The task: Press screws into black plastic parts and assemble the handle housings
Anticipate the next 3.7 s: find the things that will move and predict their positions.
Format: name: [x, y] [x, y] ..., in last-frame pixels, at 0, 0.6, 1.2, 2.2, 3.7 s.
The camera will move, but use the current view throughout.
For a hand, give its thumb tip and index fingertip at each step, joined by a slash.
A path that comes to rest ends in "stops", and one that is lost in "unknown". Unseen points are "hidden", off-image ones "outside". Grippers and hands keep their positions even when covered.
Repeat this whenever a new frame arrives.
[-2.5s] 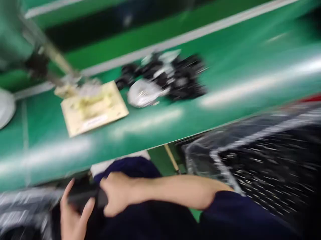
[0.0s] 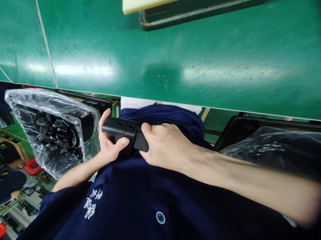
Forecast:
black Bosch handle housing: [119, 134] [99, 125] [127, 138] [130, 139] [108, 103]
black curved ribbed clamp part: [142, 140] [168, 159] [179, 122] [143, 124] [143, 137]
left hand: [129, 136]/[109, 108] [93, 115]/[93, 101] [124, 120]/[120, 98] [132, 115]/[129, 123] [90, 102]/[77, 53]
right hand: [143, 142]/[144, 132] [170, 170]/[169, 162] [176, 131]/[176, 129] [155, 121]/[153, 122] [155, 140]/[149, 130]

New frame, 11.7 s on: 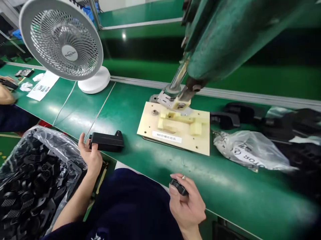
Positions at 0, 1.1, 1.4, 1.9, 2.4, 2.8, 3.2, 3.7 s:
black Bosch handle housing: [107, 141] [119, 125] stops
black curved ribbed clamp part: hidden hidden [49, 162] [125, 177] [159, 185] [154, 180] [154, 181] [156, 178]
black knob with metal screw: [179, 187] [165, 170] [164, 170] [162, 177] [173, 197] [187, 187] [171, 191] [166, 191]
left hand: [94, 140]/[81, 131] [57, 160]/[51, 159] [54, 154]/[48, 154] [114, 170]/[117, 151] [162, 179]/[160, 170] [151, 169]/[153, 159] [150, 168]/[153, 160] [154, 180]/[153, 157]
right hand: [170, 181]/[171, 174] [154, 164]/[158, 162] [154, 163]/[159, 161] [154, 178]/[157, 166] [163, 196]/[167, 182] [184, 191]/[179, 176] [165, 197]/[166, 181] [162, 192]/[162, 183]

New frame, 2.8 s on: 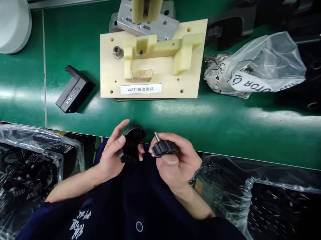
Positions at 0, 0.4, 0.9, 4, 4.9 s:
black curved ribbed clamp part: [131, 143] [131, 145] [130, 143] [141, 73] [159, 61]
black knob with metal screw: [165, 148] [147, 155] [144, 154] [133, 76] [146, 67]
left hand: [124, 134]/[129, 119] [122, 133]/[129, 120] [127, 147]/[124, 119] unknown
right hand: [160, 154]/[155, 135] [141, 161]/[139, 146] [137, 157]/[138, 146] [149, 83]/[152, 59] [154, 78]/[169, 35]

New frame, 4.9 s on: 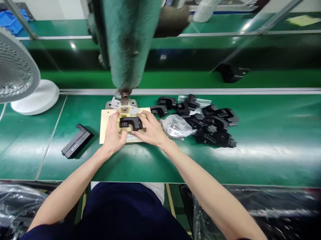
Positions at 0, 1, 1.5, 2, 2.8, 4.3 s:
black curved ribbed clamp part: [131, 123] hidden hidden [125, 126] stops
small metal retaining clip: hidden hidden hidden [155, 153] [138, 152] [82, 165]
right hand: [130, 132]/[133, 114] [176, 130]/[174, 132] [176, 133]/[171, 134] [161, 154]/[156, 156] [139, 150]/[136, 156] [87, 167]/[84, 166]

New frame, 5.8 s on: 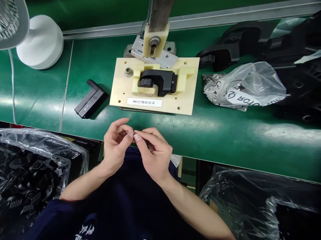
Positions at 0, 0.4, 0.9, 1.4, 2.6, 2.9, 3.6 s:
small metal retaining clip: [134, 134] [137, 136] [155, 71] [146, 61] [150, 61] stops
left hand: [133, 131]/[129, 120] [136, 135]/[135, 120] [139, 84]/[131, 63] [156, 61]/[142, 33] [153, 54]/[132, 16] [152, 55]/[132, 14] [150, 60]/[143, 7]
right hand: [137, 135]/[131, 132] [141, 136]/[138, 140] [158, 75]/[150, 79] [147, 60]/[145, 63] [152, 56]/[146, 70] [153, 56]/[150, 72] [150, 56]/[152, 68]

